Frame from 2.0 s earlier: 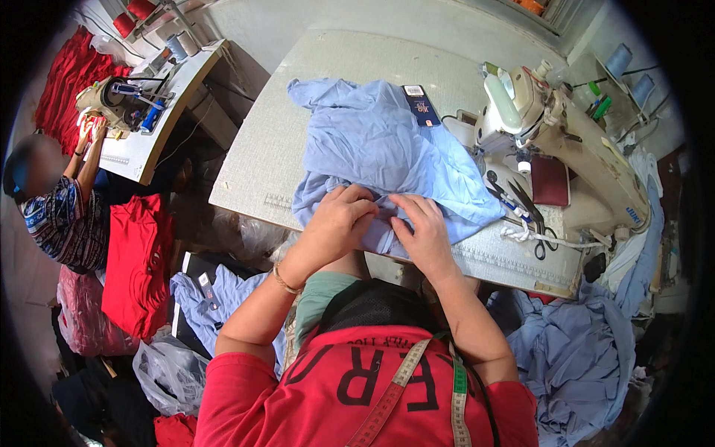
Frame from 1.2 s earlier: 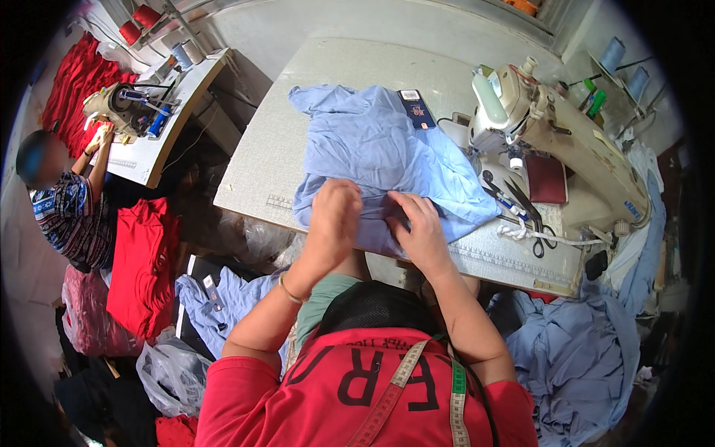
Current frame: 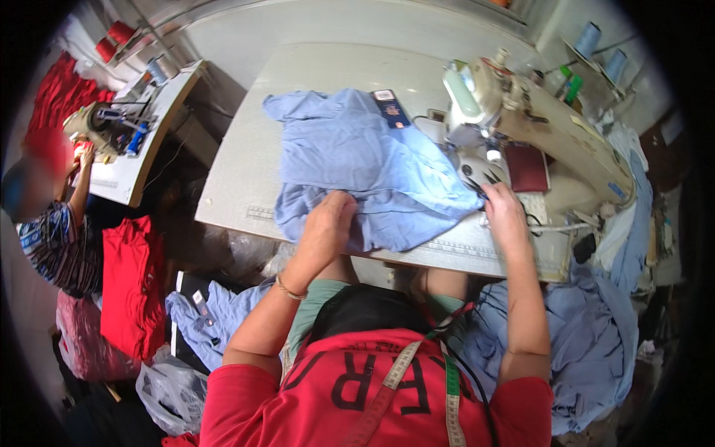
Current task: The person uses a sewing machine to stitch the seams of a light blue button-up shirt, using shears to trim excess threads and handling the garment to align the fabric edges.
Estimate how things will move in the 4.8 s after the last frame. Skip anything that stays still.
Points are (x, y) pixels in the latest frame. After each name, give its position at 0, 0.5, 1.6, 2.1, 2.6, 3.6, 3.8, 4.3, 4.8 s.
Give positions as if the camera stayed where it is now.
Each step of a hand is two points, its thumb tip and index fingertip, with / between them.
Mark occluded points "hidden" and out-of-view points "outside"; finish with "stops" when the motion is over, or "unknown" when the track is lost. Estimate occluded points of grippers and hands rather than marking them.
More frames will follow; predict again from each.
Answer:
light blue shirt with hang tag: (363, 170) (366, 172) (371, 177) (377, 174) (363, 171) (362, 173) stops
thread snips with blue and white handle: (483, 192) (437, 217) (428, 230) (465, 199) (464, 201) (470, 214) (448, 239) (445, 232) (464, 227)
left hand: (353, 207)/(350, 205) (371, 213)/(369, 210) (272, 218)/(275, 213) (405, 253)/(417, 230) (370, 233)/(381, 187) (420, 217)/(424, 217) (424, 222)/(428, 221) (428, 232)/(427, 234) (428, 263)/(426, 263)
right hand: (488, 202)/(484, 187) (436, 226)/(429, 209) (424, 242)/(436, 227) (462, 210)/(471, 194) (449, 217)/(448, 212) (455, 223)/(465, 208) (441, 249)/(452, 238) (442, 241)/(451, 235) (458, 231)/(467, 228)

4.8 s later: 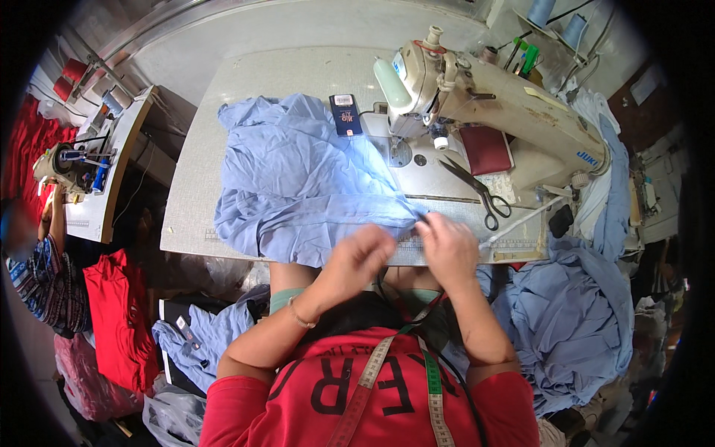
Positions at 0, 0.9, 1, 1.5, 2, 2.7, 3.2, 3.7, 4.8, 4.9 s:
thread snips with blue and white handle: (425, 220) (424, 257) (424, 258) (450, 229) (449, 220) (450, 229) (447, 242) (404, 244) (474, 228) (474, 228)
left hand: (390, 263)/(388, 263) (326, 260)/(330, 254) (360, 251)/(360, 239) (397, 261)/(405, 250) (390, 252)/(390, 232) (390, 222)/(388, 226) (377, 232)/(382, 235) (386, 245)/(386, 255) (376, 303)/(376, 295) (362, 314)/(361, 306)
right hand: (419, 225)/(428, 220) (426, 253)/(416, 238) (423, 258)/(416, 240) (422, 239)/(428, 220) (422, 224)/(423, 209) (427, 226)/(427, 209) (422, 244)/(432, 223) (402, 252)/(414, 245) (404, 261)/(394, 238) (402, 262)/(393, 244)

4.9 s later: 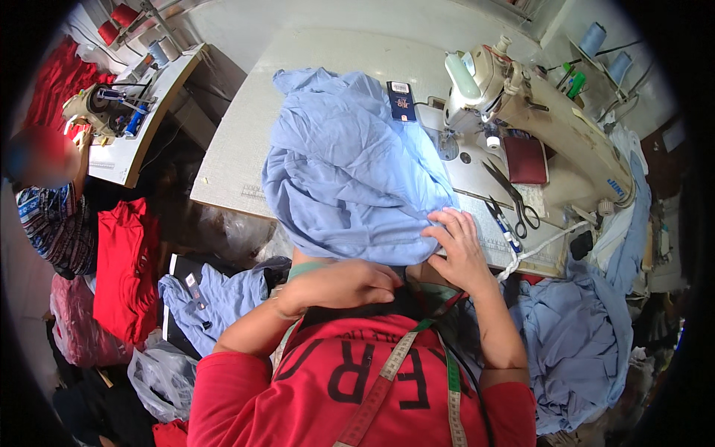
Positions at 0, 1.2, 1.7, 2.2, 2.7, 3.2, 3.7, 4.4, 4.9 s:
light blue shirt with hang tag: (355, 170) (343, 188) (346, 188) (348, 185) (364, 185) (294, 115) (273, 121) (322, 161) (324, 179)
left hand: (389, 294)/(388, 287) (273, 194)/(269, 196) (374, 170)/(375, 162) (299, 137)/(303, 122) (315, 165)/(342, 146) (53, 103)/(59, 72) unknown
right hand: (433, 251)/(428, 231) (469, 232)/(463, 222) (432, 241)/(424, 231) (420, 167)/(420, 160) (470, 174)/(465, 157) (573, 138)/(572, 119) unknown

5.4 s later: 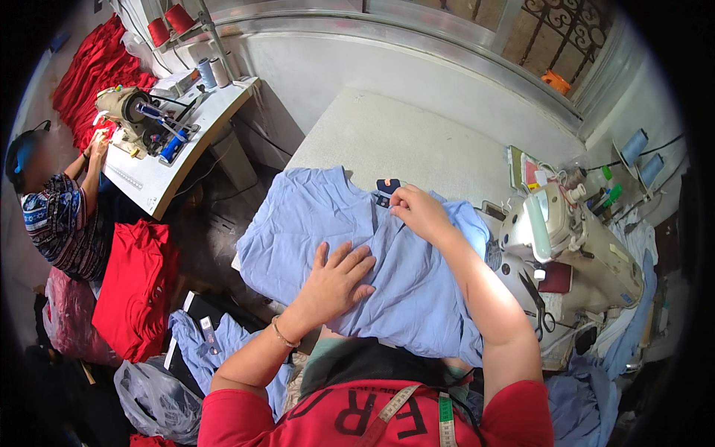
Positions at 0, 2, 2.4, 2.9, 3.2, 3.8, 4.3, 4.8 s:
light blue shirt with hang tag: (363, 259) (370, 261) (370, 261) (370, 261) (370, 261) (370, 261) (356, 278) (186, 322)
light blue button-up shirt with hang tag: (218, 346) (218, 346) (238, 371) (140, 240) (331, 60) (418, 157) stops
left hand: (371, 290)/(371, 259) (256, 312)/(246, 306) (259, 372)/(248, 367) (69, 172)/(71, 145) outside (244, 235)/(234, 225) (234, 268)/(248, 266) (84, 349)/(63, 307)
right hand: (391, 212)/(393, 205) (428, 264)/(415, 242) (445, 286)/(437, 264) (433, 295)/(429, 274) (433, 298)/(431, 277) (430, 388)/(427, 388) (441, 363)/(431, 341) (316, 350)/(309, 343)

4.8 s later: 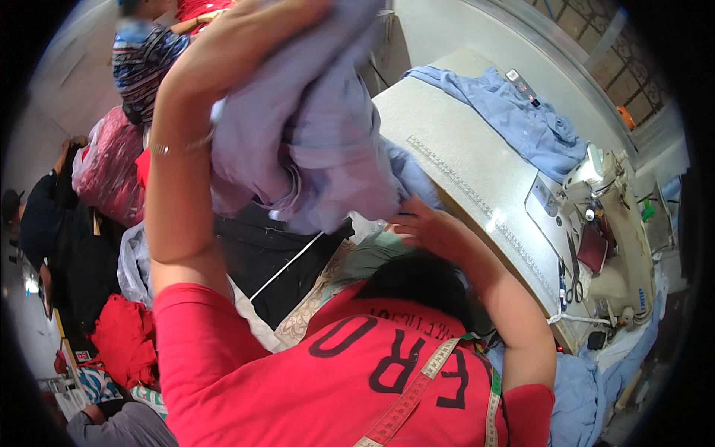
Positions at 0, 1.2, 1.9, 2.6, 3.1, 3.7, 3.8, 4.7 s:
light blue shirt with hang tag: (307, 129) (183, 153) (239, 169) (229, 167) (275, 231) (277, 236) (279, 236) (278, 220)
left hand: (262, 32)/(268, 2) (69, 75)/(100, 43) (97, 152)/(106, 141) (142, 251)/(149, 246) (291, 269)/(283, 261) (307, 270)/(301, 267) (308, 272)/(300, 266) (304, 240)/(287, 221)
right hand: (403, 213)/(391, 214) (274, 182)/(263, 197) (373, 118)/(353, 116) (333, 127)/(332, 125) (354, 234)/(346, 222) (326, 278)/(311, 268) (326, 282)/(314, 270) (346, 226)/(332, 211)

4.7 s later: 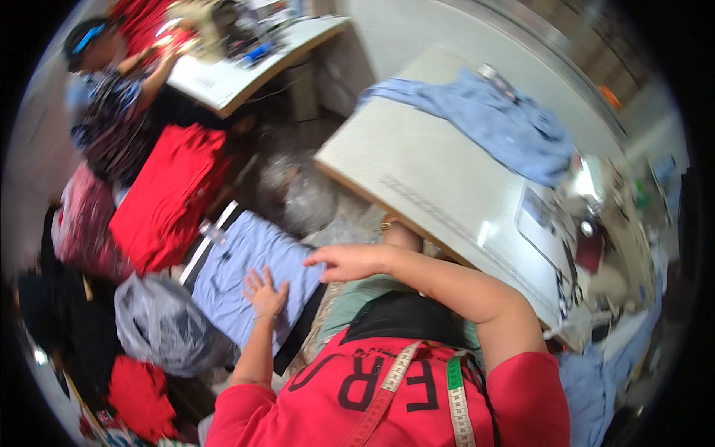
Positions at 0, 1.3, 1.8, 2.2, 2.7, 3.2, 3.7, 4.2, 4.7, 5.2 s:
light blue button-up shirt with hang tag: (497, 121) (442, 174) (439, 175) (431, 160) (431, 167) (441, 176) (440, 177) (443, 174) (443, 170) (436, 176)
left hand: (287, 284)/(265, 268) (435, 229)/(427, 188) (450, 159)/(449, 152) (436, 133)/(435, 132) (454, 143)/(450, 143) (467, 146)/(462, 146) (468, 147)/(462, 145) (446, 164)/(452, 154) (455, 225)/(458, 193) (456, 243)/(461, 209)
right hand: (324, 281)/(307, 265) (478, 178)/(478, 154) (466, 164)/(469, 156) (452, 144)/(452, 139) (465, 151)/(464, 149) (473, 153)/(469, 155) (471, 149)/(467, 151) (471, 150)/(467, 153) (469, 155)/(470, 151) (438, 128)/(452, 117)

